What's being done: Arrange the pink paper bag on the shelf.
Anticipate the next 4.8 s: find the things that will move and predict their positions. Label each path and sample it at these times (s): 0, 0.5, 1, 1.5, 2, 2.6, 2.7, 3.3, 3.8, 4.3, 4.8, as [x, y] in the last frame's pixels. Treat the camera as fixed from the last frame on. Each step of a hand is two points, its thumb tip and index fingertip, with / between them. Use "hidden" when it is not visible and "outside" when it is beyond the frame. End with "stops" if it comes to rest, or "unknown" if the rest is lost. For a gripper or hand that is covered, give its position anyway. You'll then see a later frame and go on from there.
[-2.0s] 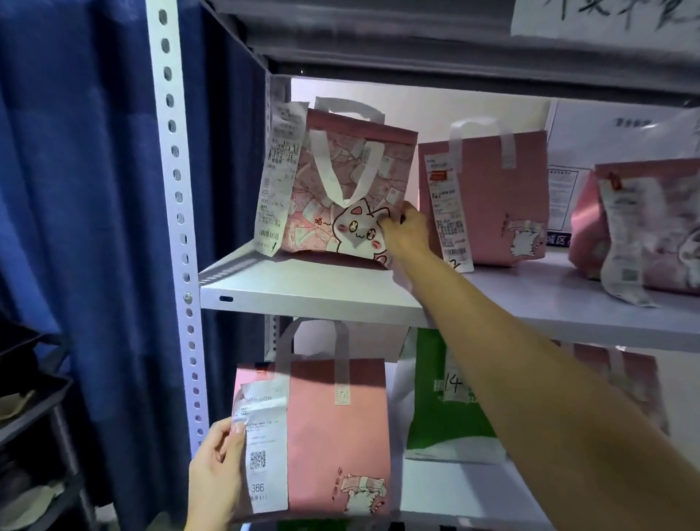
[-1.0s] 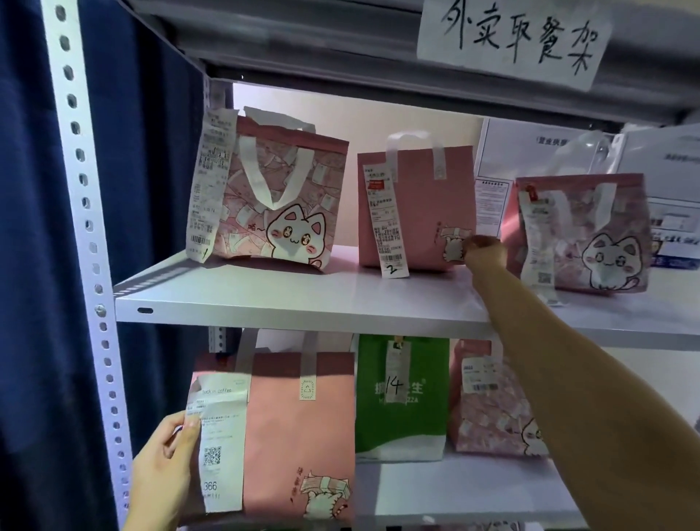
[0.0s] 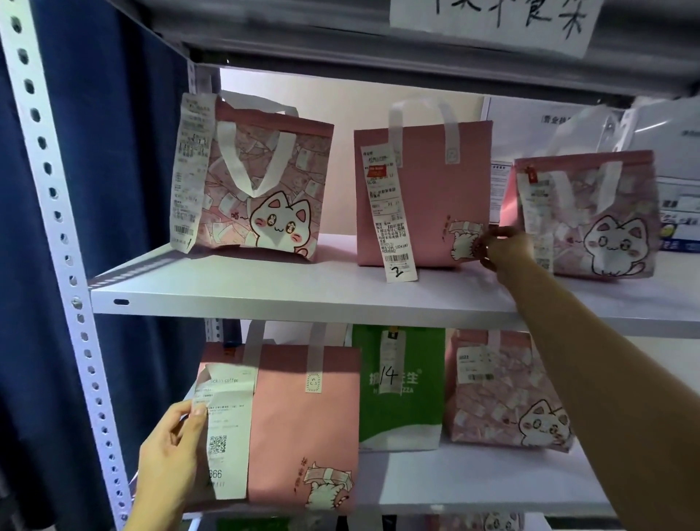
plain pink bag with Luckin Coffee receipt: [278, 427] [268, 433] [262, 464] outside outside outside outside outside outside outside outside
plain pink bag with receipt marked 2: [422, 197] [417, 197] [411, 230] stops
left hand: [203, 407]/[211, 404] [192, 412]/[198, 408] [179, 446]/[190, 449] outside outside outside outside outside outside outside outside
right hand: [483, 242]/[487, 233] [487, 237]/[490, 238] [468, 343]/[465, 328] outside outside outside outside outside outside outside outside

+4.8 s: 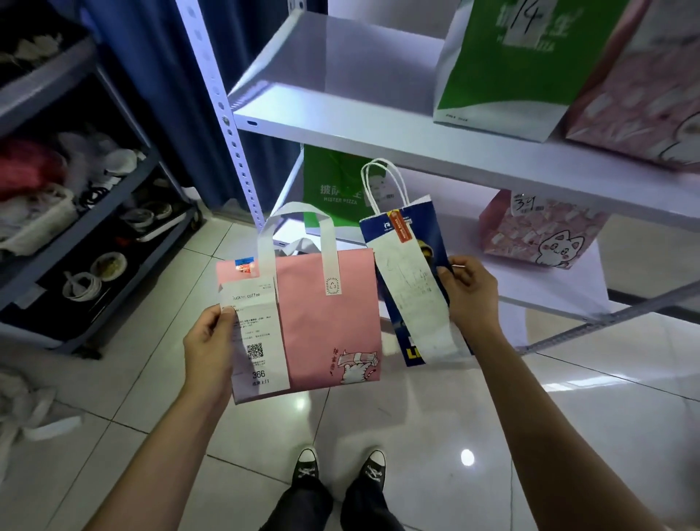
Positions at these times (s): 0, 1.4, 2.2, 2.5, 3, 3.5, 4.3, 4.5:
plain pink bag with Luckin Coffee receipt: [302, 322] [270, 226] [291, 229] [292, 236] [319, 257] [398, 317] [519, 331] [506, 312]
dark blue paper bag with receipt: [416, 280] outside outside outside outside stops
left hand: [228, 309]/[241, 310] [195, 218]/[205, 217] [219, 223]/[233, 222] [219, 225]/[232, 224] [243, 225]/[255, 224] [325, 267]/[339, 271] [468, 301]/[471, 302] [457, 293]/[463, 293]
right hand: [441, 267]/[441, 265] outside [372, 46]/[371, 39] [383, 51]/[386, 44] [415, 145]/[400, 136] [509, 294]/[513, 272] [593, 306]/[587, 296] [571, 288]/[562, 277]

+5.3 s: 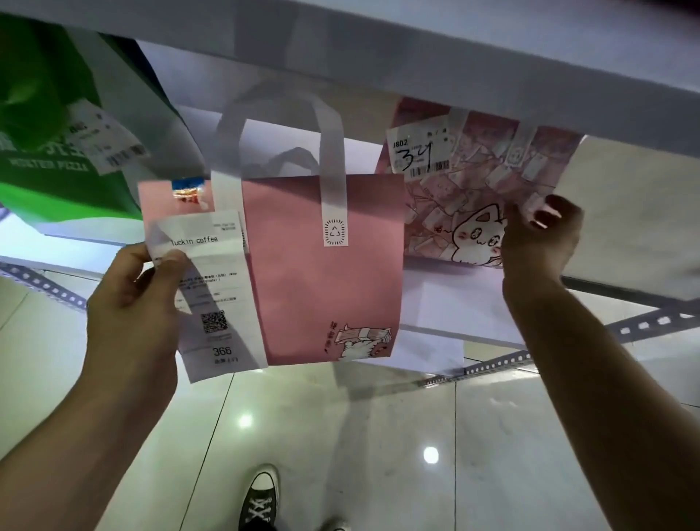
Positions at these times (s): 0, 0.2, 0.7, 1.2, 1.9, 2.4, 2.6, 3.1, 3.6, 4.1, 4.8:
plain pink bag with Luckin Coffee receipt: [282, 272] [286, 257] [292, 238] [317, 227] [430, 249] [507, 261] [511, 261] [542, 276] stops
pink patterned cat bag marked 39: [476, 184] [477, 185] [513, 212] [599, 340] [582, 500] [551, 490] [548, 484] outside hidden hidden hidden
left hand: [176, 252]/[186, 250] [184, 235]/[195, 233] [204, 211]/[207, 214] [227, 210]/[226, 211] [348, 231]/[359, 234] [428, 239]/[437, 236] [423, 246]/[421, 228] [450, 342]/[521, 379] unknown
right hand: [506, 200]/[542, 195] [503, 188]/[539, 182] [556, 239]/[555, 235] [646, 367]/[650, 374] [680, 510]/[655, 486] [650, 510]/[630, 487] [656, 506]/[630, 481] outside unknown

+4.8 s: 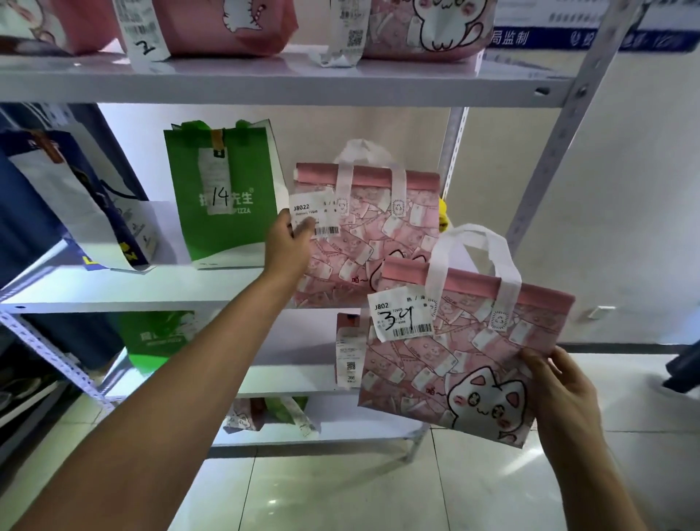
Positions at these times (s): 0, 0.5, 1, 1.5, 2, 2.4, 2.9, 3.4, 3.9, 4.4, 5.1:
pink patterned cat bag marked 39: [459, 350] [439, 369] [424, 345] [389, 252] [374, 213] [368, 199] [368, 207] [368, 207] [368, 207] hidden hidden
pink patterned cat bag labeled J8022: [364, 235] [280, 296] [209, 401] [263, 451] [300, 407] [302, 386] [297, 380] [247, 408] [231, 510] [259, 511] [339, 460]
left hand: [312, 218]/[300, 218] [201, 288]/[202, 286] [107, 407]/[116, 398] [190, 435]/[195, 421] [230, 391]/[235, 378] [237, 371]/[242, 359] [225, 364]/[228, 351] [167, 396]/[172, 389] [152, 489]/[156, 488] [193, 504]/[204, 501] [299, 459]/[303, 446]
right hand: [527, 349]/[521, 342] [510, 366]/[505, 354] [493, 362]/[491, 354] [443, 254]/[438, 248] [419, 208]/[414, 204] [409, 195]/[406, 192] [418, 210]/[423, 206] [308, 355]/[301, 361] [280, 483]/[265, 476] [307, 497]/[307, 486] [371, 455]/[375, 444]

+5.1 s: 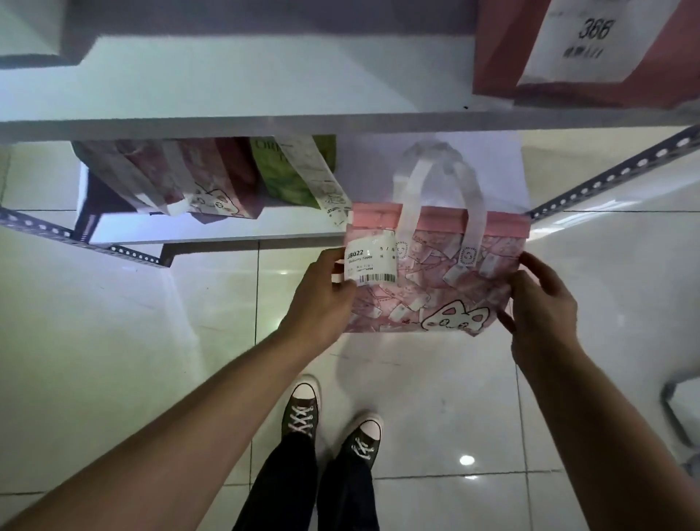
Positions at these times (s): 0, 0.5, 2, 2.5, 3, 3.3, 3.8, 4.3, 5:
pink patterned cat bag labeled J8022: [431, 270] [465, 167] [437, 171] stops
light green tea bag with long receipt: [301, 172] [301, 172] hidden [314, 202] [296, 307] [170, 359] outside outside outside
green Mister Pizza bag with small label: [31, 27] [31, 27] [31, 27] [31, 27] [31, 27] [31, 27] [31, 27] [31, 27] outside
left hand: [354, 272]/[359, 248] [396, 172]/[397, 154] unknown
right hand: [512, 265]/[517, 243] [503, 184]/[523, 157] unknown

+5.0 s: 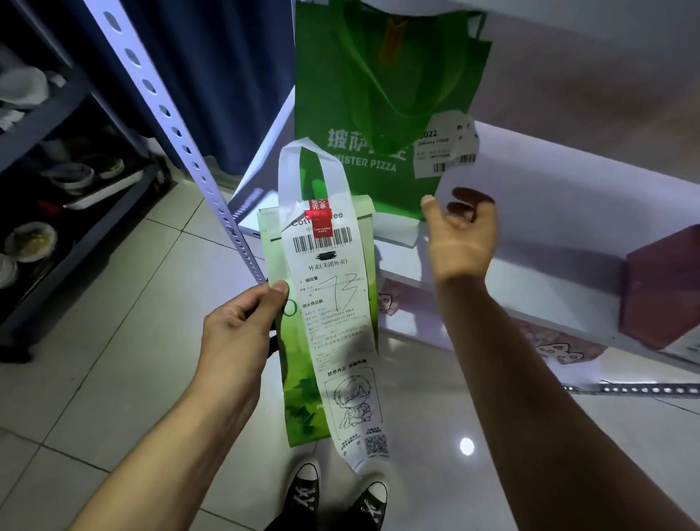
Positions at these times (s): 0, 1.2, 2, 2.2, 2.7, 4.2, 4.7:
light green tea bag with long receipt: [323, 320] [378, 297] [386, 205] [379, 157] [389, 153] [359, 234] [359, 234]
green Mister Pizza bag with small label: [385, 120] [574, 182] [552, 186] [552, 186] [552, 186] [552, 186] hidden
left hand: [283, 286]/[302, 291] [350, 262]/[362, 270] [329, 218]/[343, 210] [334, 186]/[346, 164] [339, 210]/[343, 180] [313, 315]/[325, 304] [317, 278]/[315, 255]
right hand: [425, 203]/[447, 196] [534, 296]/[557, 291] [429, 226]/[432, 221] [421, 183]/[425, 176] [390, 241]/[382, 235] [392, 318]/[393, 309] [395, 293]/[396, 288]

